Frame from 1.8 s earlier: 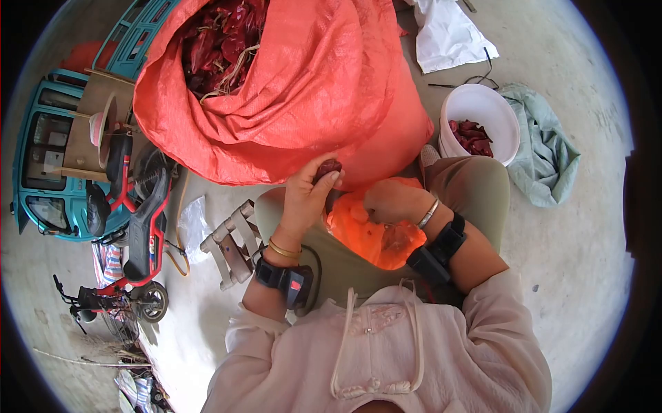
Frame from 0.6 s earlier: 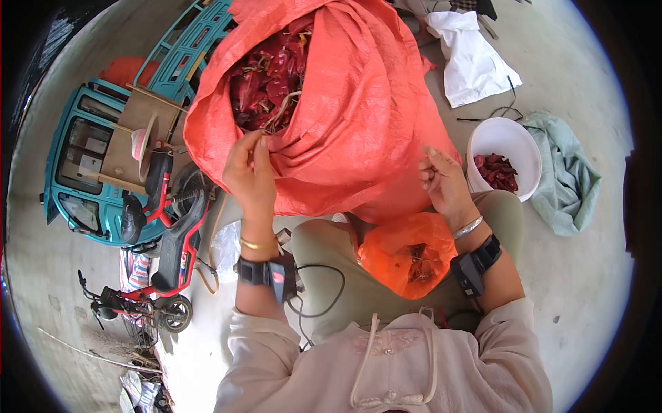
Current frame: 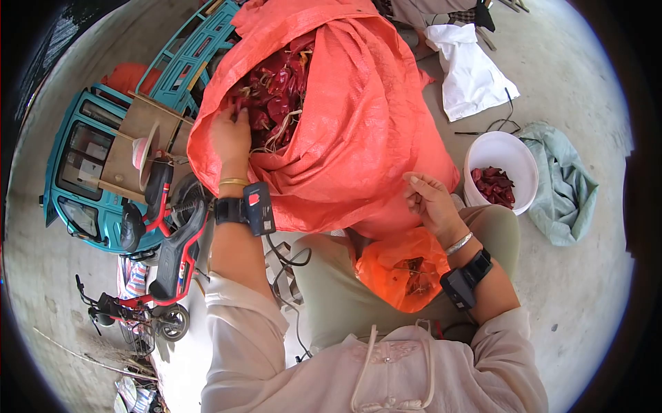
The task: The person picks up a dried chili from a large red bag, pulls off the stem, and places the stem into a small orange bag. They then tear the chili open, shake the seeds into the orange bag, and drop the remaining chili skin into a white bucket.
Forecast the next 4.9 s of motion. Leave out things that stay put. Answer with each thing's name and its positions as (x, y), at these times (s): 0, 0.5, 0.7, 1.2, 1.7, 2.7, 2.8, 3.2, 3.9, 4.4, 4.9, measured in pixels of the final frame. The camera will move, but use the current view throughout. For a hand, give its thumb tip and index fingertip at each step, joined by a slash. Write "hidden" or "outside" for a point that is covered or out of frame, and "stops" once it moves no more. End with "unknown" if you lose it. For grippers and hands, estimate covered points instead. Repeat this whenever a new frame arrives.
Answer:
dark red dried chili: (237, 106) (366, 223) (365, 228) (370, 224) (371, 232) (369, 234) (366, 229) (359, 233) (361, 227) (388, 219) hidden
left hand: (247, 109)/(234, 106) (369, 229)/(371, 223) (376, 229)/(376, 220) (377, 229)/(378, 223) (376, 234)/(375, 230) (374, 229)/(377, 232) (375, 231)/(377, 233) (365, 228)/(368, 231) (365, 225)/(369, 220) (382, 214)/(385, 209) (305, 200)/(305, 190)
right hand: (414, 177)/(407, 178) (378, 220)/(374, 210) (377, 223)/(374, 214) (379, 214)/(382, 219) (381, 217)/(380, 227) (384, 223)/(383, 219) (380, 225)/(378, 221) (391, 217)/(390, 221) (392, 251)/(392, 247) (388, 221)/(387, 227) (447, 165)/(441, 166)

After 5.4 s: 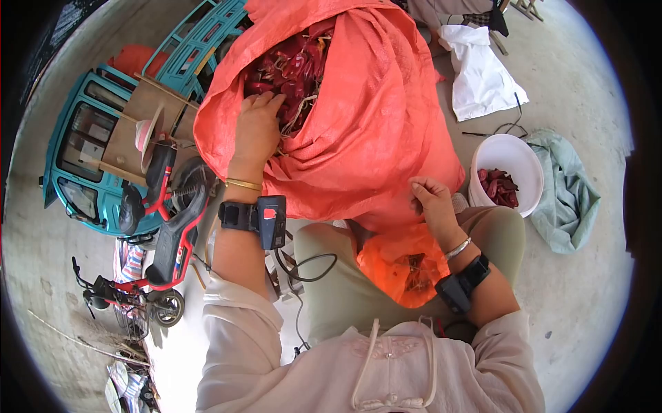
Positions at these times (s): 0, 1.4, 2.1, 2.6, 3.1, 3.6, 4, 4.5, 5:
plump red dried chili: hidden (377, 216) (376, 228) (367, 236) (360, 225) (353, 229) (367, 230) (471, 182) hidden
left hand: (276, 113)/(281, 98) (390, 224)/(385, 208) (380, 223)/(383, 221) (377, 233)/(379, 236) (368, 217)/(373, 216) (364, 218)/(369, 218) (375, 228)/(383, 215) (369, 228)/(378, 217) (255, 150)/(256, 131)
right hand: (416, 183)/(409, 183) (391, 213)/(391, 213) (383, 212)/(387, 215) (383, 216)/(385, 224) (380, 203)/(378, 211) (392, 257)/(399, 253) (374, 239)/(379, 234) (463, 174)/(457, 174) (412, 199)/(408, 197)

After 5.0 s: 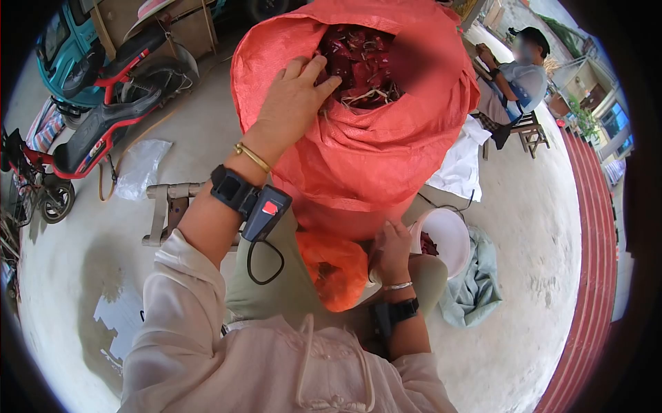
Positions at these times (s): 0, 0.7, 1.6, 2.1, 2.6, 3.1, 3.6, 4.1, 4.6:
long tapered red dried chili: (322, 78) (359, 228) (340, 239) (350, 238) (353, 234) (338, 234) (388, 228) hidden hidden
left hand: (313, 94)/(332, 81) (360, 235)/(366, 222) (348, 243)/(347, 238) (351, 242)/(347, 238) (351, 237)/(345, 237) (344, 228)/(346, 229) (348, 229)/(353, 218) (363, 220)/(368, 211) (320, 91)/(328, 84)
right hand: (387, 222)/(384, 218) (368, 231)/(372, 219) (354, 236)/(356, 232) (360, 228)/(359, 234) (368, 225)/(366, 229) (351, 261)/(353, 258) (389, 225)/(383, 224) (399, 221)/(395, 221) (389, 223)/(386, 222)

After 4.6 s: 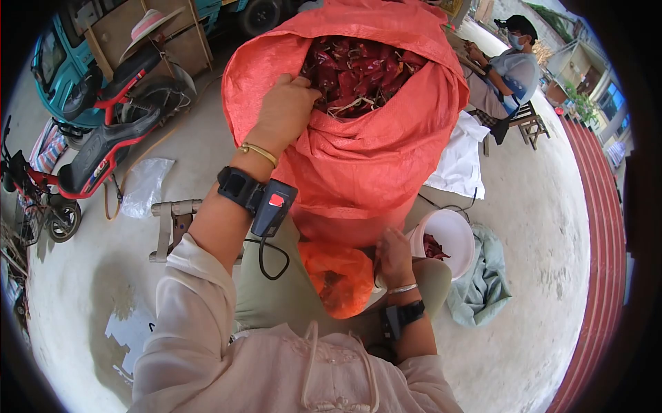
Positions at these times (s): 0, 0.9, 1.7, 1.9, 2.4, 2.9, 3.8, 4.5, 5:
sprig of dried chilies on a long stalk: hidden hidden hidden hidden (363, 84) (350, 117) (362, 209) (344, 230) (339, 237)
left hand: (307, 104)/(315, 96) (340, 115)/(343, 110) (360, 117)/(359, 111) (376, 99)/(372, 91) (358, 91)/(353, 89) (345, 132)/(347, 133) (355, 204)/(366, 197) (351, 239)/(355, 236) (343, 244)/(349, 243)
right hand: (388, 228)/(385, 227) (387, 228)/(383, 227) (395, 226)/(391, 225) (392, 226)/(388, 224) (390, 227)/(384, 224) (396, 225)/(389, 221) (375, 235)/(376, 231) (356, 242)/(364, 243) (354, 246)/(357, 254)

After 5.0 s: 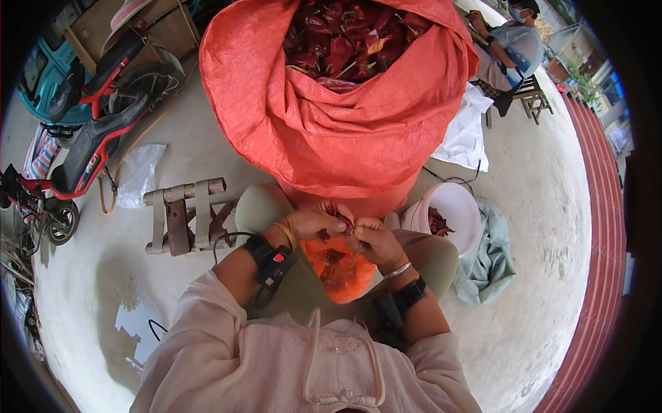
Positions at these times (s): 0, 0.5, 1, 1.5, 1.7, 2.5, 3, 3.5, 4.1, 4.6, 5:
sprig of dried chilies on a long stalk: (339, 218) (339, 210) (337, 226) (343, 212) (349, 216) (339, 225) (341, 223) (349, 217) stops
left hand: (344, 226)/(350, 224) (350, 202)/(352, 201) (342, 241)/(343, 241) (348, 216)/(352, 215) (356, 221)/(353, 222) (345, 212)/(349, 211) (346, 214)/(349, 216) (352, 225)/(356, 213) stops
right hand: (356, 227)/(360, 237) (363, 208)/(358, 216) (348, 244)/(349, 250) (347, 234)/(349, 226) (358, 225)/(356, 222) (349, 231)/(348, 217) (352, 226)/(352, 219) (360, 218)/(360, 216) (359, 212)/(364, 214) stops

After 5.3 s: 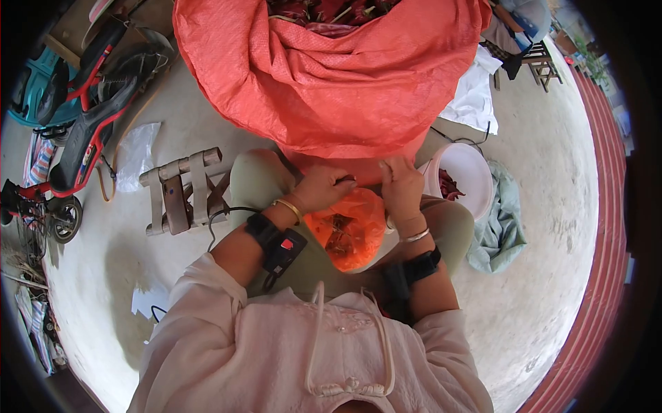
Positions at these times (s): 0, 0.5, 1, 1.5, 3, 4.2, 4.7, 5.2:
sprig of dried chilies on a long stalk: (346, 180) (359, 181) (475, 166) hidden hidden hidden hidden hidden
small dark red dried chili: hidden hidden hidden hidden outside (365, 178) (351, 179) (355, 187)
left hand: (349, 185)/(347, 182) (356, 183)/(365, 175) (363, 129)/(368, 113) (336, 74)/(336, 55) outside (360, 187)/(354, 181) (358, 188)/(362, 172) (356, 190)/(359, 180)
right hand: (383, 163)/(386, 167) (360, 200)/(358, 189) (476, 164)/(462, 156) (406, 162)/(397, 157) (415, 157)/(413, 158) (378, 175)/(378, 171) (365, 178)/(368, 176) (369, 174)/(367, 185)

